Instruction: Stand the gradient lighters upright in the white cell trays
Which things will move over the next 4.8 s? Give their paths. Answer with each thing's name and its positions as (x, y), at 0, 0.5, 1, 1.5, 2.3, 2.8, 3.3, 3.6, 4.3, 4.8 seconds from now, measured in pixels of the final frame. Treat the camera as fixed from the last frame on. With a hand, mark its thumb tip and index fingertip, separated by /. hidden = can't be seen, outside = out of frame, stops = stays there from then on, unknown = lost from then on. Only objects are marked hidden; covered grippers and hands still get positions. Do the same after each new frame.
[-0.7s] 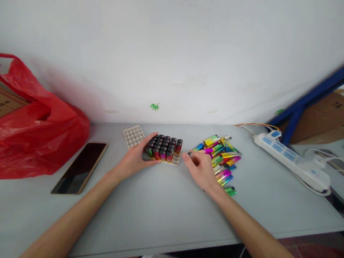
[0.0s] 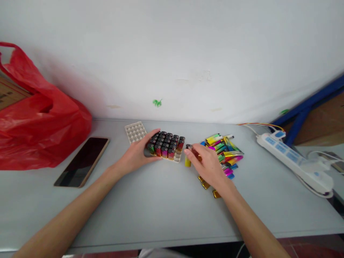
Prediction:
silver-gold gradient lighter: (188, 156) (180, 151) (181, 147) stops
silver-gold gradient lighter: (213, 138) (213, 138) (213, 138) (211, 140) (199, 150) (197, 154) (200, 154) (194, 155) (180, 155) (179, 151)
right hand: (184, 150)/(192, 161) (179, 152)/(179, 153) (179, 151)/(184, 154) (214, 142)/(207, 139) (200, 137)/(194, 146) (186, 147)/(198, 162) (188, 147)/(198, 160) (184, 150)/(189, 160) (177, 154)/(180, 156) (176, 154)/(181, 156)

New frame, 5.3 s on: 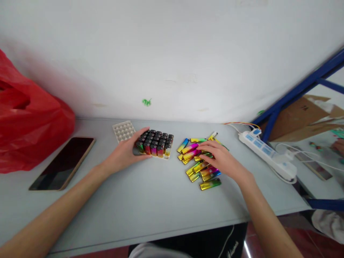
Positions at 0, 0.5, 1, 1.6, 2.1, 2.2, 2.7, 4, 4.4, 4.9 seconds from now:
white cell tray full of lighters: (155, 146) (155, 146) (157, 145) (156, 145) (157, 146) (157, 146) (156, 145) (160, 143) (164, 133) (164, 133)
white cell tray: (124, 131) (124, 131) (124, 131) (124, 131) (124, 131) (124, 131) (124, 131) (124, 131) (124, 131) (143, 184)
pink-gold gradient lighter: (190, 148) (192, 146) (183, 142) (184, 153) (186, 152) (184, 149) (173, 151) (175, 138) stops
left hand: (152, 155)/(148, 128) (152, 156)/(149, 129) (154, 155)/(149, 129) (154, 155)/(148, 129) (153, 155)/(148, 128) (154, 156)/(149, 128) (153, 156)/(149, 129) (153, 150)/(158, 133) (154, 142)/(151, 119) (138, 198)/(134, 192)
right hand: (200, 154)/(195, 150) (197, 146)/(197, 142) (176, 139)/(180, 148) (174, 150)/(184, 161) (175, 148)/(182, 157) (175, 147)/(180, 155) (171, 153)/(171, 155) (185, 150)/(182, 141) (188, 149)/(182, 144) (183, 149)/(184, 147)

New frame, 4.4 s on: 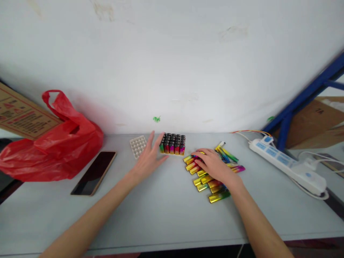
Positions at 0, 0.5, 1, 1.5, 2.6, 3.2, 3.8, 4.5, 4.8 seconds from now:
white cell tray: (139, 147) (155, 193) (176, 168) stops
blue-gold gradient lighter: (189, 158) (189, 158) (193, 154) (191, 152) (193, 160) (183, 157) (167, 159) (164, 157) (164, 157)
left hand: (165, 154)/(161, 134) (151, 207)/(147, 201) (171, 177)/(169, 173) (167, 176)/(167, 158) (168, 178)/(167, 162) stops
right hand: (196, 159)/(190, 155) (192, 160)/(192, 157) (195, 155)/(193, 154) (190, 146)/(189, 152) (191, 149)/(195, 167) (180, 157)/(180, 159) (169, 158)/(170, 157) (178, 157)/(177, 155) (205, 145)/(209, 142)

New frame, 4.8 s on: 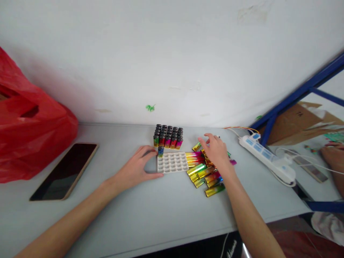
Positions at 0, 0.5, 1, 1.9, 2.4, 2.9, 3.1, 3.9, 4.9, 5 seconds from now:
green-gold gradient lighter: (198, 146) (199, 139) (188, 152) (185, 159) (182, 156) (164, 158) (162, 159) (160, 156) stops
silver-gold gradient lighter: (215, 140) (215, 140) (215, 140) (215, 140) (215, 140) (215, 140) (215, 140) (216, 140) (205, 143) (203, 142)
right hand: (201, 139)/(204, 136) (194, 137)/(195, 132) (181, 146)/(178, 157) (176, 155)/(183, 166) (174, 154)/(175, 158) (167, 159)/(165, 159) (163, 161)/(161, 159) (214, 139)/(212, 133) (201, 139)/(202, 135) (201, 137)/(200, 134)

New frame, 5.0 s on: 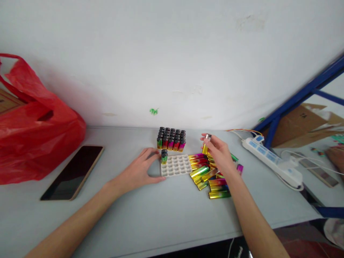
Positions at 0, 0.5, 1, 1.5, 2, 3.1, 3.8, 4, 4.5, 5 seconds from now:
silver-gold gradient lighter: (206, 144) (188, 160) (189, 160) (185, 158) (169, 162) (164, 160) stops
green-gold gradient lighter: (220, 194) (220, 194) (220, 194) (220, 194) (220, 194) (220, 194) (216, 150) (187, 146) (184, 163) (186, 163)
right hand: (204, 139)/(202, 136) (184, 148)/(190, 168) (186, 149)/(191, 166) (183, 149)/(177, 159) (170, 160)/(170, 162) (226, 198)/(222, 191) (217, 140)/(215, 147) (184, 140)/(183, 142) (180, 149)/(187, 170) (182, 150)/(187, 170)

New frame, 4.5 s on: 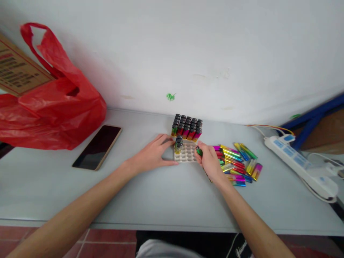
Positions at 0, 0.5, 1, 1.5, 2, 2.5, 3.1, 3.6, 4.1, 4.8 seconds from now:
green-gold gradient lighter: (199, 152) (201, 153) (198, 147) (185, 150) (178, 151) stops
silver-gold gradient lighter: hidden hidden hidden hidden hidden hidden (222, 143) (200, 138) (196, 146) (190, 147)
right hand: (196, 138)/(201, 160) (198, 139)/(201, 160) (198, 140)/(190, 148) (187, 148)/(186, 150) (188, 154)/(191, 155) (228, 174)/(220, 166) (222, 140)/(219, 141) (197, 126)/(198, 145) (194, 133)/(198, 153) (190, 145)/(186, 149)

